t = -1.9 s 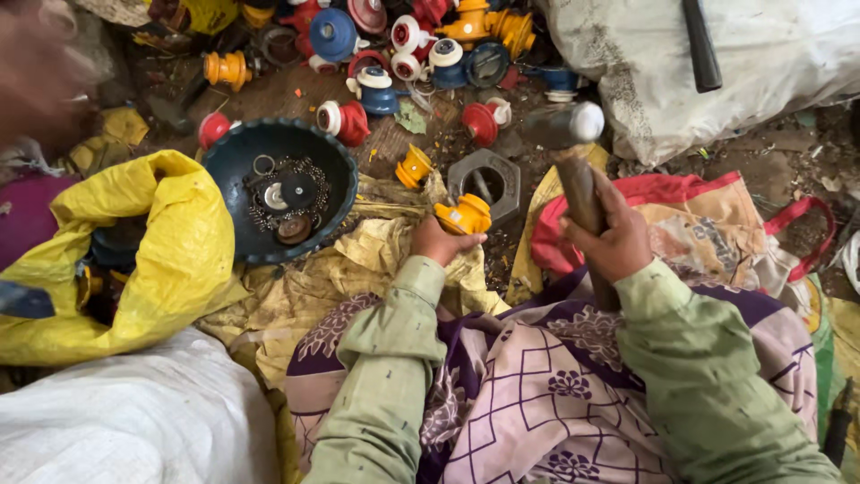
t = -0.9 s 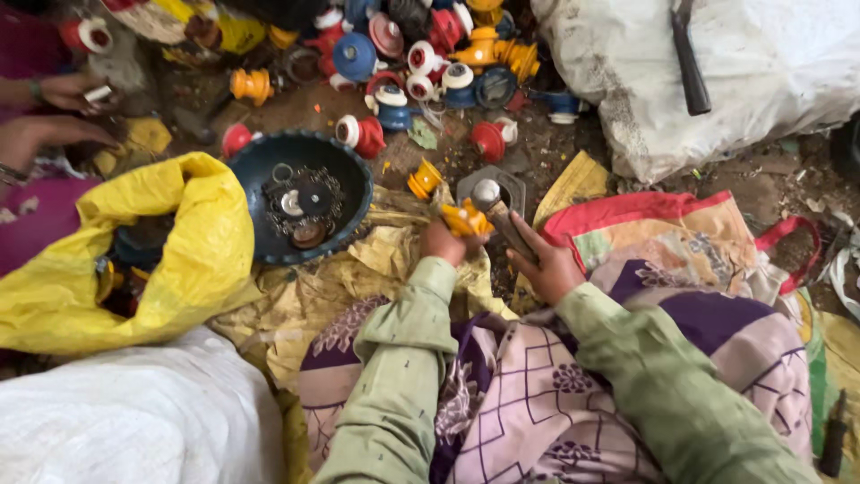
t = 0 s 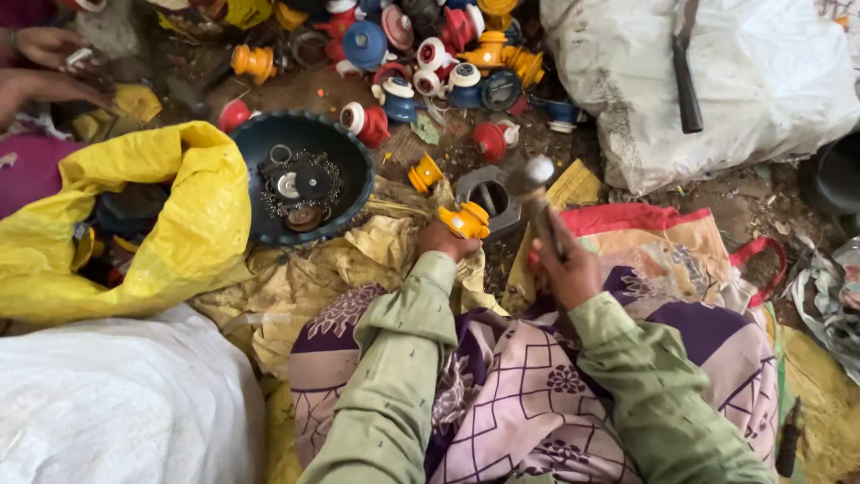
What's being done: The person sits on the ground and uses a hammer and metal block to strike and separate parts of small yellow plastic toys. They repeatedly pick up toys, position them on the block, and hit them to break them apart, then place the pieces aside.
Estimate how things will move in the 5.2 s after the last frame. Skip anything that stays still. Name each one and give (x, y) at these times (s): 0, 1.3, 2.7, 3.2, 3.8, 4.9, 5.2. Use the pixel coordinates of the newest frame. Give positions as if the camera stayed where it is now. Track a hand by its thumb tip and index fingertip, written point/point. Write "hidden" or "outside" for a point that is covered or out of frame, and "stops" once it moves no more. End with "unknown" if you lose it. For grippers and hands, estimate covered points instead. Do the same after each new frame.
hammer with wooden handle: (547, 222) (483, 234) (510, 227) (708, 155) (686, 159) (497, 225) (560, 218)
right hand: (541, 255)/(555, 218) (491, 265)/(496, 223) (509, 253)/(534, 260) (643, 202)/(629, 208) (651, 202)/(633, 211) (499, 242)/(524, 244) (551, 239)/(566, 246)

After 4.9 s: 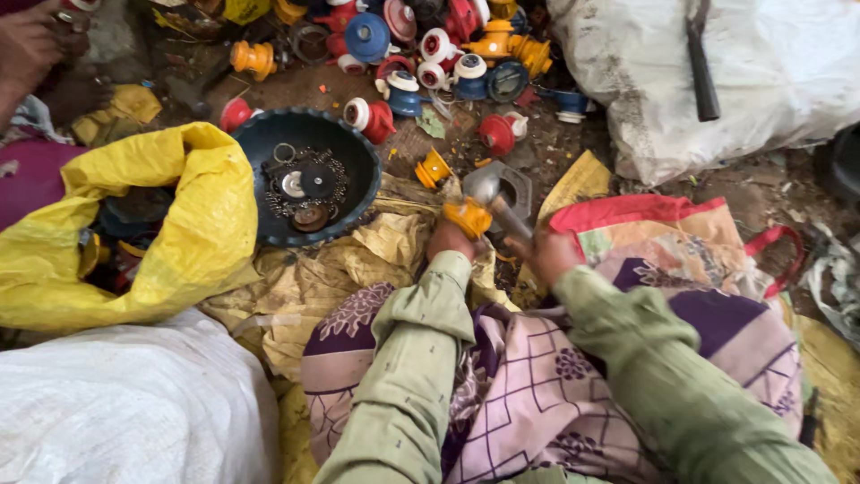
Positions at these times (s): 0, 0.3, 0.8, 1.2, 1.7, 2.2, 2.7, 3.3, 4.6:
hammer with wooden handle: (508, 218) (574, 208) (653, 204) (567, 241) stops
yellow plastic toy: (468, 216) (486, 217) (496, 206) (498, 189) stops
bunch of yellow plastic fragments: hidden hidden hidden hidden hidden hidden (432, 157) (618, 208) (642, 202)
left hand: (485, 245)/(468, 232) (480, 240)/(462, 226) (504, 234)/(464, 196) (464, 200)/(448, 187) (464, 166)/(455, 162) (467, 175)/(449, 168) (439, 153)/(431, 143) (625, 188)/(607, 163) (498, 109)/(472, 117)
right hand: (511, 235)/(535, 236) (566, 230)/(580, 236) (638, 216)/(643, 229) (659, 206)/(677, 200) (648, 191)/(642, 181) (630, 194)/(623, 192) (626, 196)/(619, 194) (646, 182)/(611, 184) (657, 179)/(636, 183)

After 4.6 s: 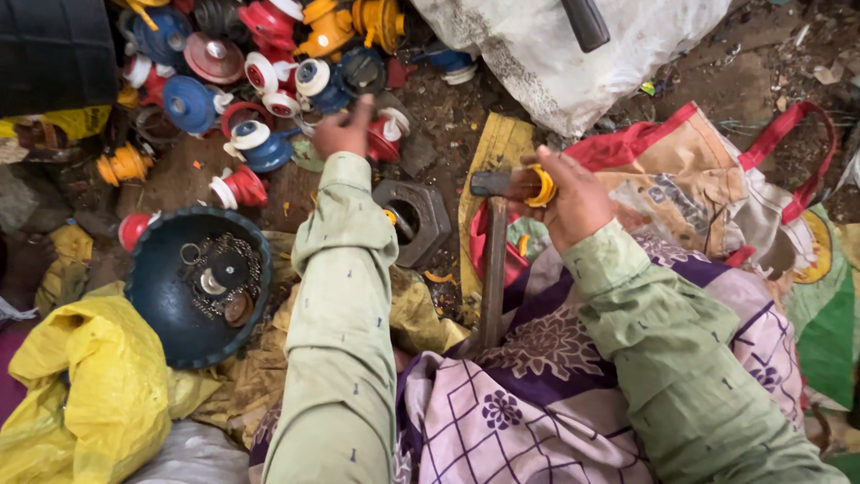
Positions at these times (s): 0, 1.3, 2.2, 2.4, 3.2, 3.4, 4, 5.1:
bunch of yellow plastic fragments: (539, 186) (517, 196) (528, 198) (524, 197) (525, 199) stops
small grey-white strip: (302, 142) (302, 142) hidden hidden hidden (314, 132) (325, 132) (301, 151)
left hand: (368, 102)/(352, 119) (417, 164)/(402, 156) (316, 146)/(318, 131) (326, 156)/(317, 124) (313, 140)/(313, 132) (314, 140)/(310, 132) (334, 153)/(319, 136) (439, 277)/(443, 267)
right hand: (546, 150)/(526, 161) (534, 148)/(505, 162) (541, 148)/(515, 168) (536, 149)/(509, 170) (537, 151)/(510, 170) (538, 153)/(511, 170) (532, 153)/(504, 173) (525, 159)/(504, 174)

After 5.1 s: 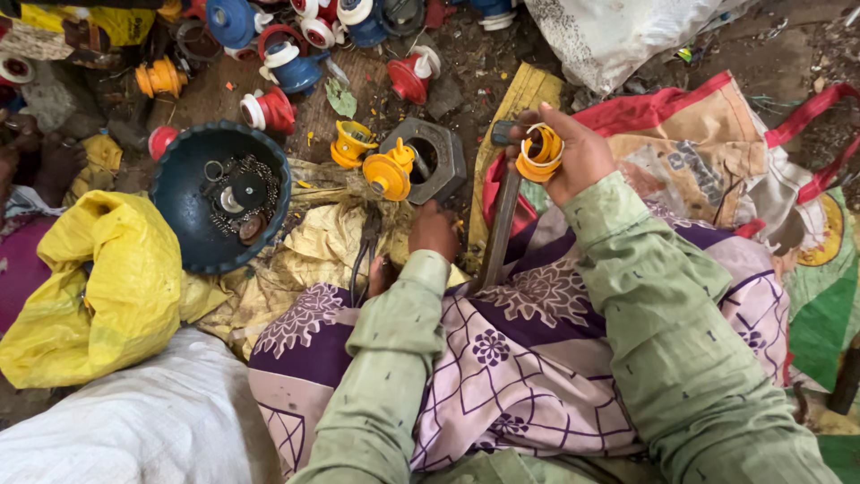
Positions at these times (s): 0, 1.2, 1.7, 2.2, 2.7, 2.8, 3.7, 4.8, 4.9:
yellow plastic toy: (390, 171) (390, 171) (390, 171) (390, 171) (390, 171) (408, 169) (434, 167) (539, 152) (544, 150)
bunch of yellow plastic fragments: (539, 152) (461, 216) (380, 255) hidden hidden hidden hidden hidden hidden
left hand: (451, 227)/(456, 219) (437, 187)/(463, 180) (350, 235)/(372, 223) outside (432, 180)/(368, 148) (448, 199)/(384, 150) (442, 201)/(420, 148) (468, 252)/(462, 234) (473, 244)/(462, 223)
right hand: (550, 107)/(527, 121) (553, 126)/(476, 151) (570, 116)/(511, 141) (576, 122)/(519, 149) (550, 124)/(502, 157) (547, 124)/(501, 158) (525, 140)/(486, 158) (597, 113)/(534, 127) (602, 112)/(536, 125)

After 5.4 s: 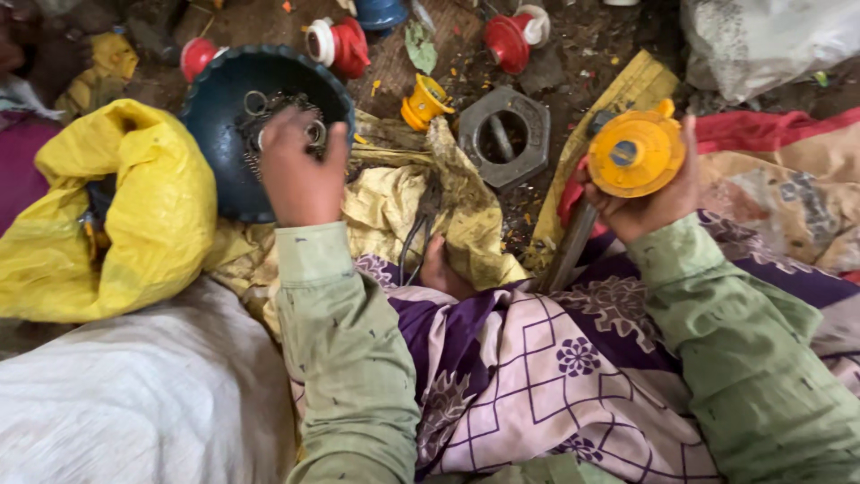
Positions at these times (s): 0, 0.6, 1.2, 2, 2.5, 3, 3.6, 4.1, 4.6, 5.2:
hammer with wooden handle: (582, 222) (582, 222) (582, 222) (582, 222) (582, 222) (597, 187) (606, 192) (552, 232) (544, 242) (569, 198)
yellow plastic toy: (636, 152) (572, 158) (557, 157) (531, 167) (470, 167) (469, 162) (480, 159) (484, 159) (480, 159) (487, 155)
left hand: (340, 125)/(314, 112) (568, 223)/(531, 172) (528, 160)/(510, 123) (555, 198)/(549, 174) (478, 179)/(462, 169) (486, 188)/(472, 184) (492, 180)/(480, 176) stops
right hand: (702, 119)/(616, 128) (620, 137)/(569, 137) (591, 165)/(561, 131) (533, 205)/(548, 142) (591, 157)/(594, 134) (579, 190)/(625, 165) (612, 170)/(612, 168) (552, 212)/(563, 206) (574, 235)/(578, 245) (601, 207)/(592, 225)

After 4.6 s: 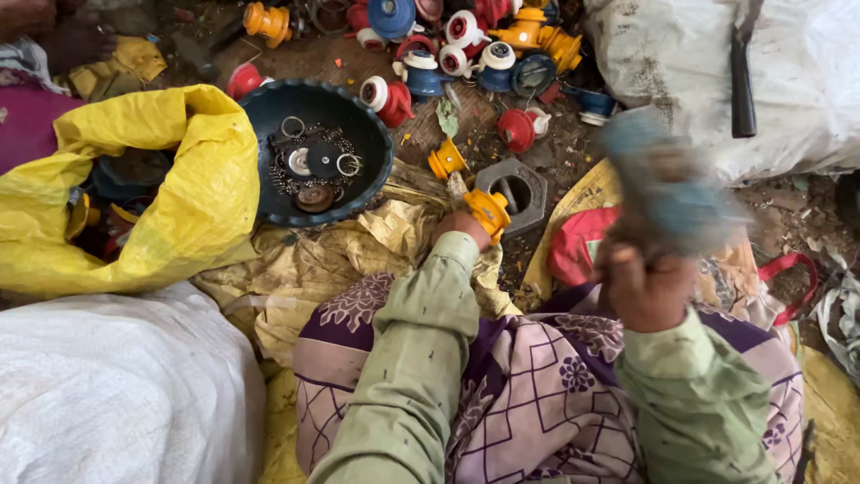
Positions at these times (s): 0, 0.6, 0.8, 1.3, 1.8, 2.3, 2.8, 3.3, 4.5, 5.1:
hammer with wooden handle: (652, 215) (648, 204) (659, 221) (747, 221) (566, 235) (545, 231) (671, 213) (605, 259) (563, 299) (563, 299)
yellow plastic toy: (486, 212) (492, 209) (496, 213) (500, 214) (506, 217) (504, 215) (499, 220) (480, 215) hidden (566, 216)
left hand: (496, 228)/(482, 226) (496, 230)/(481, 228) (496, 232)/(481, 230) (501, 236)/(484, 232) (507, 236)/(486, 231) (495, 243)/(483, 235) (501, 242)/(481, 232) (467, 239)/(454, 228) (579, 128)/(581, 97) (590, 118)/(579, 86)
right hand: (616, 247)/(614, 258) (630, 234)/(616, 250) (622, 245)/(608, 261) (716, 256)/(688, 259) (563, 252)/(573, 263) (536, 252)/(551, 270) (660, 233)/(653, 253) (582, 268)/(602, 264) (678, 209)/(670, 205) (650, 216)/(639, 217)

